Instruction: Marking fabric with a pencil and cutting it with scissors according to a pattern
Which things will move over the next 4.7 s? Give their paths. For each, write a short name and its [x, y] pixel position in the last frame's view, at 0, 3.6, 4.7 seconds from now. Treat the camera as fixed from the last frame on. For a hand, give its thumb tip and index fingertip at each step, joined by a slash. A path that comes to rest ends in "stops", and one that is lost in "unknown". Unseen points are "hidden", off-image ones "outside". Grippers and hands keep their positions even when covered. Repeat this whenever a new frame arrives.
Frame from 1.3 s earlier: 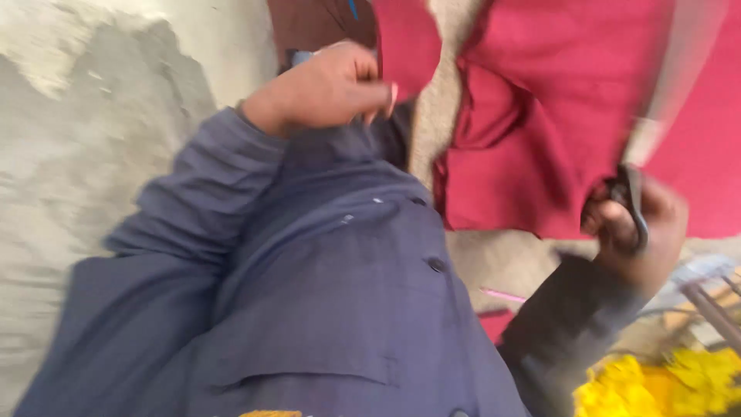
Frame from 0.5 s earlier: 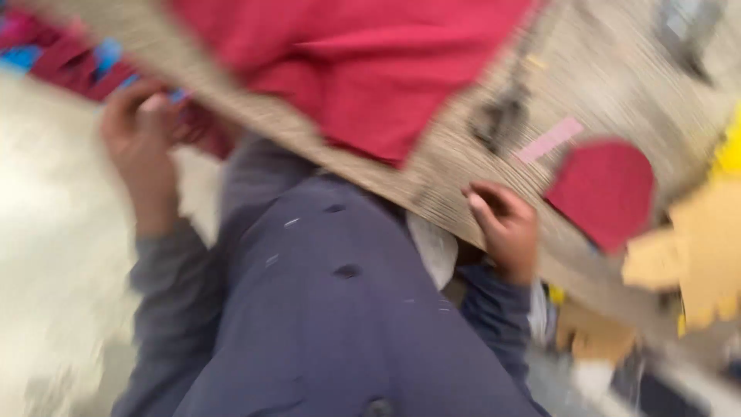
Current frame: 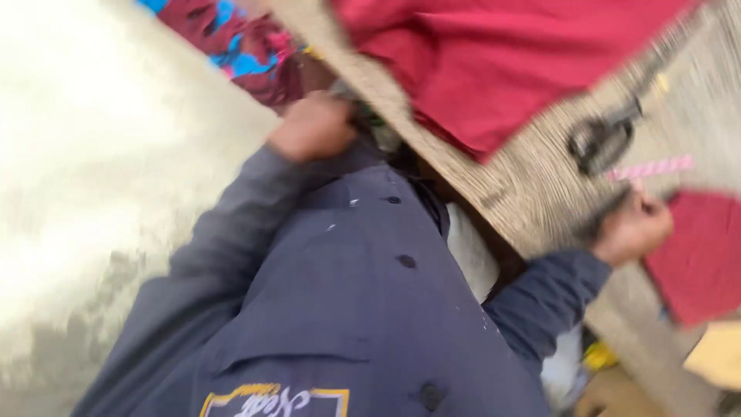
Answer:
pink striped pencil: [651, 169] outside [624, 311]
left hand: [347, 130]/[347, 121] outside [557, 224]/[586, 211]
right hand: [637, 192]/[636, 196] outside [612, 260]/[642, 264]

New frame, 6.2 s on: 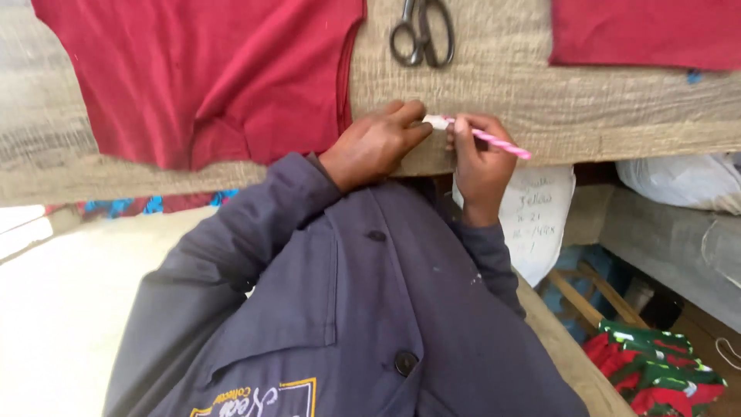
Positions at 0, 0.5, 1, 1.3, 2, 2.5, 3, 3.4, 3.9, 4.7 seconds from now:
pink striped pencil: [491, 139] [472, 146] [472, 148] [473, 149] [474, 147] [476, 148] [495, 147] [489, 149] [494, 161] [474, 152]
small white label: [437, 122] [436, 123] [433, 123] [434, 124] [435, 124] [434, 126] [426, 140] [394, 84] [348, 2] [344, 3]
left hand: [420, 135]/[420, 137] [407, 144]/[422, 131] [399, 144]/[424, 127] [398, 145]/[425, 125] [397, 149]/[424, 129] [397, 150]/[424, 128] [409, 142]/[410, 140] [405, 137]/[410, 133] [339, 2]/[341, 2] [303, 152]/[301, 121]
right hand: [462, 120]/[455, 122] [442, 124]/[444, 120] [442, 124]/[442, 123] [443, 126]/[443, 126] [446, 125]/[444, 125] [444, 127]/[445, 127] [472, 122]/[467, 126] [469, 123]/[464, 126] [475, 132]/[470, 135] [456, 120]/[451, 121]

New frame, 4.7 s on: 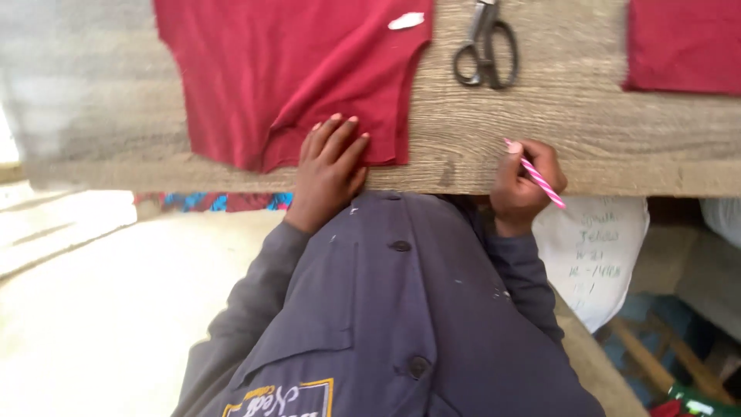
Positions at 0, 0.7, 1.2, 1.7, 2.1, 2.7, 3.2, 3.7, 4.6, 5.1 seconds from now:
pink striped pencil: [536, 175] [543, 174] [537, 184] [542, 185] [537, 178] [548, 179] [400, 170] [406, 161] outside outside
large red fabric garment panels: [295, 70] [295, 70] [308, 56] [317, 46] [323, 39] [319, 90] [310, 87] [309, 82] outside outside
left hand: [365, 164]/[367, 135] [375, 136]/[378, 103] unknown
right hand: [519, 142]/[513, 143] [526, 142]/[522, 143] [532, 143]/[523, 140] [537, 144]/[529, 141] [534, 139]/[527, 138] [518, 148]/[500, 169] [409, 190]/[383, 131] [393, 147]/[386, 122] outside outside

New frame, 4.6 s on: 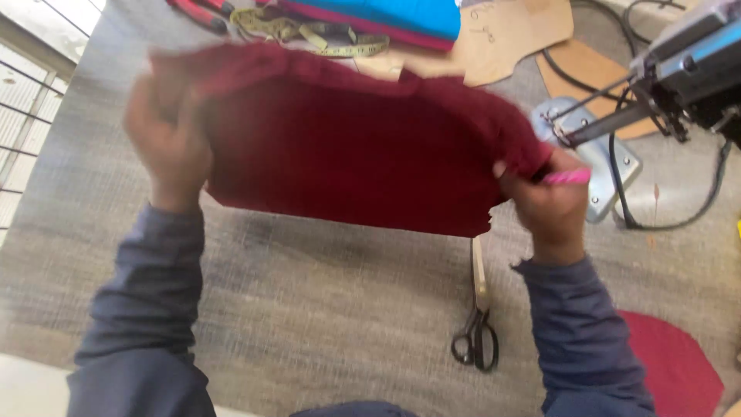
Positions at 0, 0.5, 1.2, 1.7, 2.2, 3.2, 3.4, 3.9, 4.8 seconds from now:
black-handled tailor scissors: [479, 308] [479, 308] [479, 308] [479, 308] [479, 308] [479, 308] [479, 308] [479, 308] [461, 309]
pink striped pencil: [565, 177] [536, 83] outside outside outside outside outside outside outside
large red fabric garment panels: [347, 145] outside outside hidden hidden hidden hidden hidden hidden
left hand: [193, 81]/[174, 114] [273, 4]/outside [418, 303]/[404, 275] [461, 340]/[451, 316] [440, 328]/[433, 311] [430, 326]/[430, 313] [430, 326]/[433, 320] [412, 328]/[415, 320] [456, 318]/[472, 309]
right hand: [491, 166]/[506, 167] [508, 88]/[498, 99] outside outside outside outside outside outside outside

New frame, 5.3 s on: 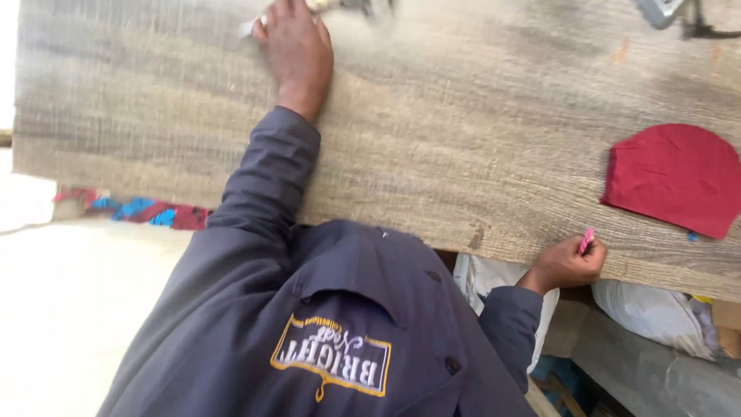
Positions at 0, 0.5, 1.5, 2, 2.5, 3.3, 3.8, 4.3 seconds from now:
black-handled tailor scissors: [330, 6] outside outside outside stops
pink striped pencil: [586, 241] [584, 237] [580, 235] [580, 240] [598, 252] [565, 168] outside hidden
left hand: [327, 28]/[314, 20] [469, 243]/[474, 232] [296, 34]/outside [314, 13]/outside [496, 91]/[498, 77] outside unknown
right hand: [589, 240]/[577, 242] [583, 237]/[579, 235] [579, 242]/[575, 235] [590, 242]/[578, 251] [593, 240]/[596, 235] [566, 162]/[580, 149] outside outside

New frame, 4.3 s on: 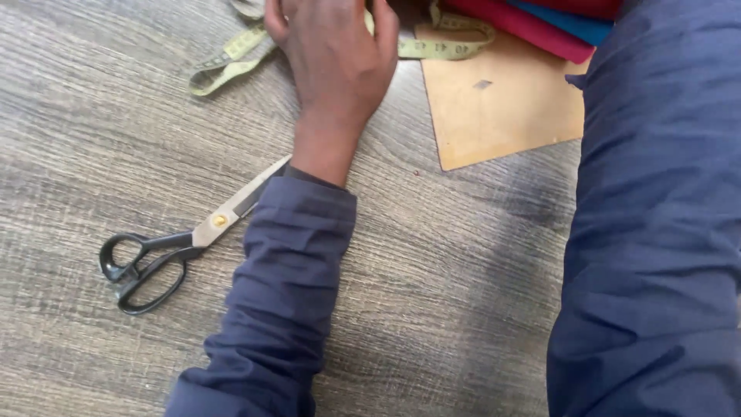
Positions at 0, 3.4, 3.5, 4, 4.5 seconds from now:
pink striped pencil: hidden hidden outside outside [648, 141]
large red fabric garment panels: [579, 6] [426, 122] [421, 119] [414, 114] [430, 128]
left hand: [375, 3]/[373, 6] outside/[249, 22] outside/[252, 26] outside/[277, 14] outside/[270, 4]
right hand: [560, 54]/[553, 52] outside/[617, 0] [558, 7]/[620, 14] outside [637, 116]/[630, 166]

